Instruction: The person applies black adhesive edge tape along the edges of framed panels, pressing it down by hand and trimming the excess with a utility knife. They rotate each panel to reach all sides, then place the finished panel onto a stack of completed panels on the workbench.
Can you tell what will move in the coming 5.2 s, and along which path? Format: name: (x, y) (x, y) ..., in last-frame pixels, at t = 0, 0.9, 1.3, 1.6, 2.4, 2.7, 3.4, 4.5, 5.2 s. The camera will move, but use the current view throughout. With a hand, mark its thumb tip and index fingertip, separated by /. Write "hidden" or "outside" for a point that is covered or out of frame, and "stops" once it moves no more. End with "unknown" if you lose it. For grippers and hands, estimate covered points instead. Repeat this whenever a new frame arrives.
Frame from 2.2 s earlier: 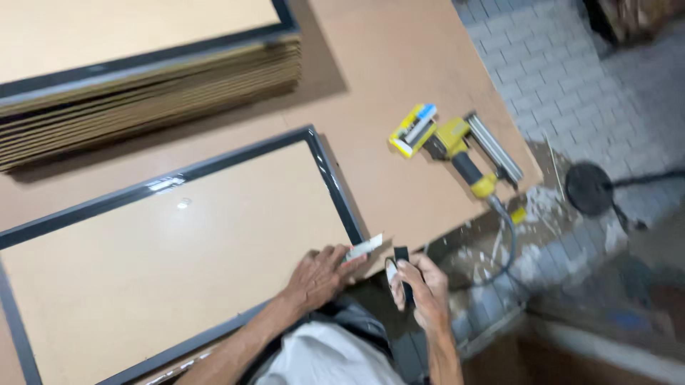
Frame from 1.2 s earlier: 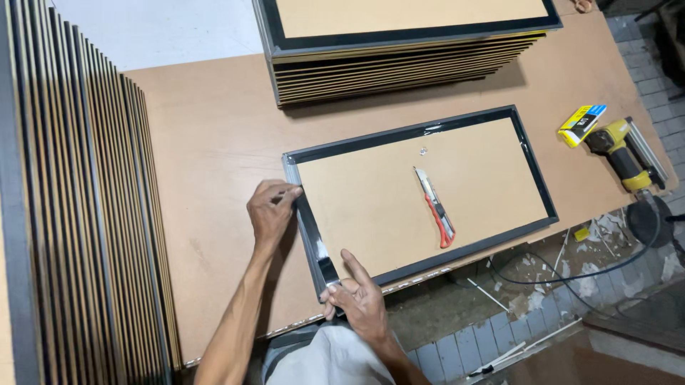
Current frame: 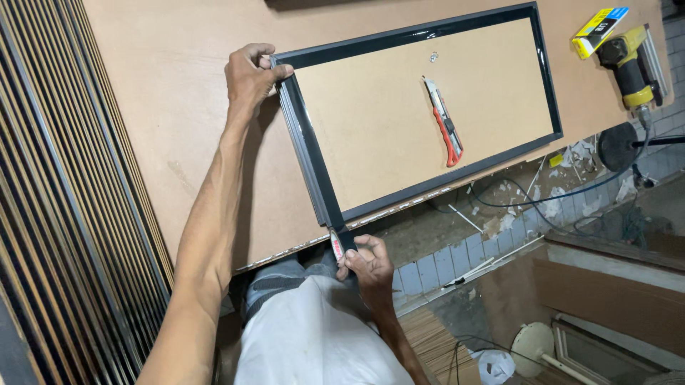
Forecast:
red utility knife: (443, 122) (443, 122) (443, 122) (443, 122) (301, 235) (303, 186) (391, 143) (438, 111) (438, 111)
roll of black tape: (344, 249) (342, 251) (341, 252) (331, 246) (338, 251) (338, 252) (458, 184) (459, 158) (530, 136)
left hand: (299, 63)/(278, 38) (342, 195)/(291, 142) (309, 40)/outside (455, 109)/(458, 83) (292, 239)/(312, 215) (322, 210)/(295, 167) (408, 146)/(386, 128) (345, 192)/(337, 195) (339, 197)/(301, 214)
right hand: (350, 253)/(356, 239) (339, 234)/(338, 225) (335, 233)/(330, 229) (329, 232)/(327, 232) (331, 227)/(330, 232) (331, 226)/(330, 232) (462, 166)/(459, 171) (469, 155)/(445, 144) (535, 128)/(513, 115)

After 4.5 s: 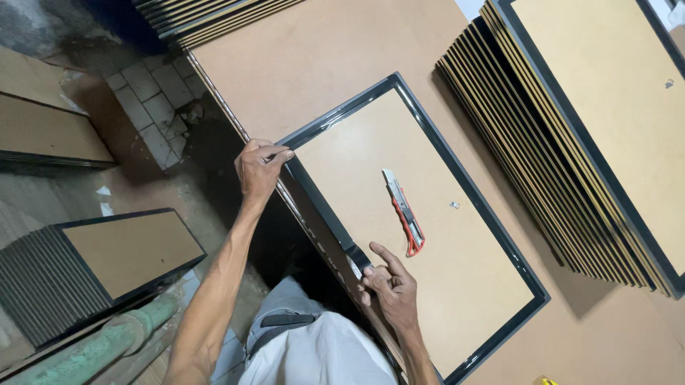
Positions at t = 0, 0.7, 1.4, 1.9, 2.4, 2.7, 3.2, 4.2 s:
red utility knife: (404, 213) (404, 213) (404, 213) (404, 213) (404, 213) (404, 213) (410, 222) outside
roll of black tape: (361, 266) (415, 347) outside outside outside outside outside outside
left hand: (290, 155)/(284, 148) (284, 156)/(257, 127) unknown
right hand: (367, 272)/(371, 248) (425, 346)/(429, 318) outside outside outside outside outside outside

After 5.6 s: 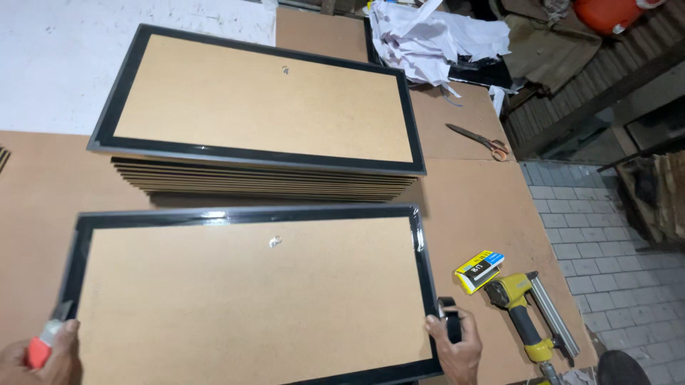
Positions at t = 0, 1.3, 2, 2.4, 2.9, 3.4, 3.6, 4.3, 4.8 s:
red utility knife: (41, 346) (282, 346) stops
roll of black tape: (449, 321) (347, 302) (332, 260) (331, 247) (421, 244) (406, 252) stops
black-framed panel: (255, 305) (289, 132) stops
left hand: (76, 316)/(70, 334) (322, 318)/(307, 299) (124, 251)/(118, 253) (124, 248)/(115, 248) (140, 274)/(120, 263) (178, 272)/(158, 250) (244, 253)/(229, 225) (359, 253)/(342, 218) (162, 234)/(148, 226)
right hand: (430, 313)/(442, 307) (339, 306)/(336, 302) (331, 260)/(322, 238) (325, 249)/(316, 228) (401, 248)/(401, 237) (394, 255)/(397, 251) (395, 257)/(396, 251) (395, 254)/(392, 252) (395, 250)/(393, 252)

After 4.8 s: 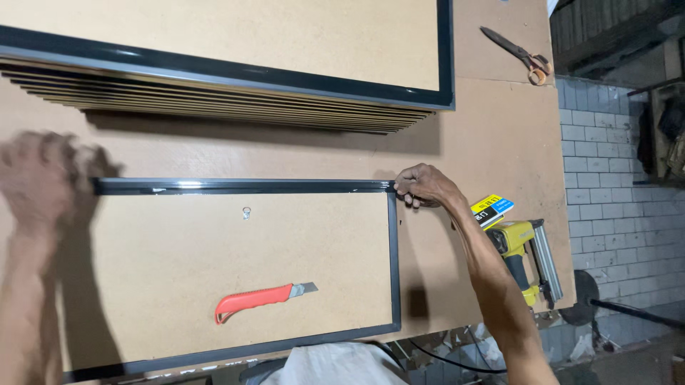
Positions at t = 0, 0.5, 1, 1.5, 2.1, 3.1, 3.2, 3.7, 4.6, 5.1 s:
red utility knife: (264, 298) (284, 304) (366, 226) (370, 212) (297, 265) stops
roll of black tape: (411, 190) (400, 187) (395, 186) (389, 185) (396, 258) (383, 314) (381, 344) (372, 368) (374, 357) (376, 360)
left hand: (110, 161)/(88, 149) (283, 310)/(273, 294) (358, 236)/(355, 200) (368, 226)/(361, 190) (388, 247)/(385, 233) (380, 182)/(375, 158) (375, 181)/(371, 158) (379, 184)/(365, 169) (390, 319)/(378, 252) (304, 248)/(289, 228)
right hand: (397, 187)/(395, 189) (390, 182)/(391, 189) (380, 179)/(380, 184) (384, 175)/(379, 179) (401, 248)/(391, 236) (382, 309)/(390, 287) (379, 335)/(386, 318) (367, 365)/(372, 356) (374, 345)/(376, 334) (373, 332)/(367, 336)

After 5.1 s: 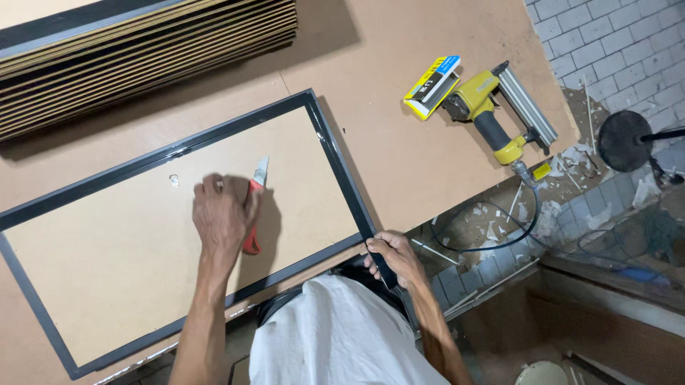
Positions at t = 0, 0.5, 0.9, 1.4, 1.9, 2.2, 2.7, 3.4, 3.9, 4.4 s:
red utility knife: (254, 205) (333, 254) (320, 248) (345, 227) (232, 240) stops
roll of black tape: (382, 265) (371, 266) (372, 266) (418, 252) (225, 282) (129, 333) (96, 338) outside (151, 380) (156, 383)
left hand: (260, 188)/(239, 176) (321, 266)/(350, 235) (317, 267)/(343, 238) (349, 247)/(357, 222) (199, 278)/(195, 264) (95, 288)/(96, 283) (4, 214)/outside (25, 210)/(7, 195) (32, 215)/outside (123, 354)/(73, 305)
right hand: (370, 243)/(368, 248) (363, 246)/(361, 249) (362, 242)/(360, 247) (413, 233)/(411, 238) (218, 284)/(219, 271) (113, 337)/(138, 291) (80, 333)/(111, 288) outside/(142, 364) (152, 384)/(166, 364) (150, 372)/(164, 348)

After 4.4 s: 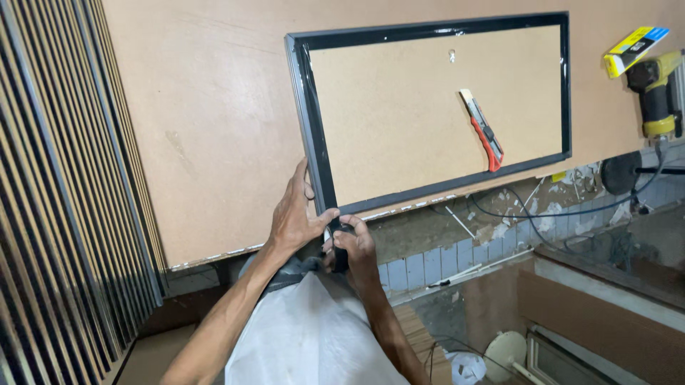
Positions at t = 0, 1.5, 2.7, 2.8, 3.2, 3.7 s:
red utility knife: (483, 130) (409, 150) (317, 167) (336, 159) (442, 119) (450, 87)
roll of black tape: (336, 248) (320, 238) (395, 239) (414, 226) (491, 165) (482, 169)
left hand: (336, 209)/(299, 153) (424, 154)/(432, 145) (334, 203)/(325, 152) (350, 185)/(342, 150) (445, 126)/(428, 110) (423, 160)/(417, 158)
right hand: (338, 236)/(339, 221) (315, 221)/(314, 221) (399, 219)/(397, 222) (419, 206)/(417, 209) (485, 161)/(474, 153) (484, 170)/(456, 143)

